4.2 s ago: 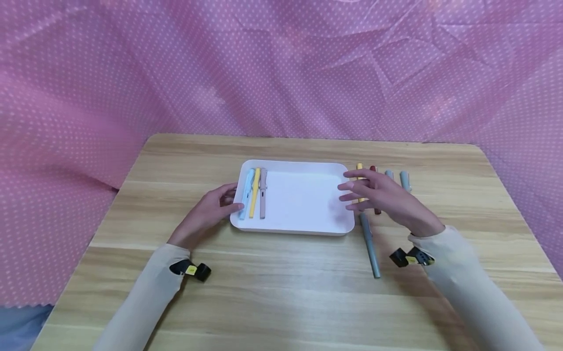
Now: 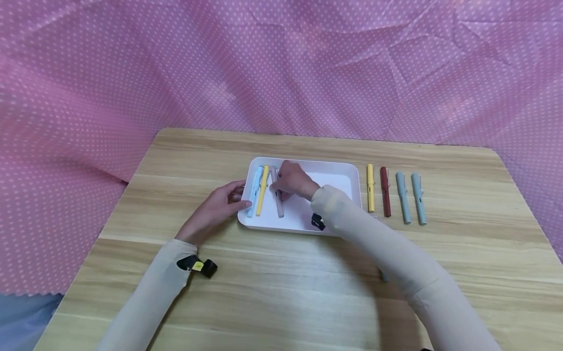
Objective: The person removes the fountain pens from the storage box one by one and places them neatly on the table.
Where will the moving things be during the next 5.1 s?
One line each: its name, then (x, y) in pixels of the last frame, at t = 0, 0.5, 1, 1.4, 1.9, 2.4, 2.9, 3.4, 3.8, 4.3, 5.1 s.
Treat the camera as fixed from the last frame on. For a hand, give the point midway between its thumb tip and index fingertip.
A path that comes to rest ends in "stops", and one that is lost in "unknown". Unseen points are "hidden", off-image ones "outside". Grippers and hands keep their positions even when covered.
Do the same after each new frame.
pale pink fountain pen: (277, 192) (277, 192) (277, 192) (278, 188) (281, 184) (295, 182) (317, 182) (343, 188) (362, 192) (382, 203) (400, 228)
right hand: (271, 185) (270, 187) (271, 185) (270, 182) (273, 176) (287, 173) (311, 172) (336, 178) (355, 182) (376, 193) (392, 216)

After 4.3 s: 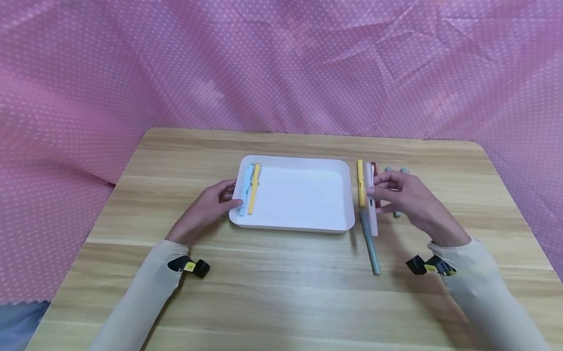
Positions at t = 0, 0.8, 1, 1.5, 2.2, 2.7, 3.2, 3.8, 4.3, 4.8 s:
pale pink fountain pen: (371, 199) (389, 223) (390, 231) (393, 243) (393, 245) stops
right hand: (365, 189) (381, 211) (382, 218) (384, 231) (385, 236) (383, 239) stops

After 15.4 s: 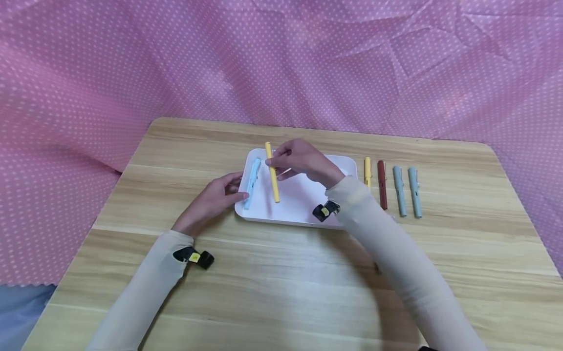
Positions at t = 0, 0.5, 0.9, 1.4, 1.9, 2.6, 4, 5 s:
yellow fountain pen: (273, 173) (288, 176) (304, 181) (332, 189) (368, 200) (412, 226) (418, 252) (418, 254)
right hand: (266, 164) (282, 167) (298, 171) (326, 177) (362, 188) (404, 214) (411, 239) (411, 240)

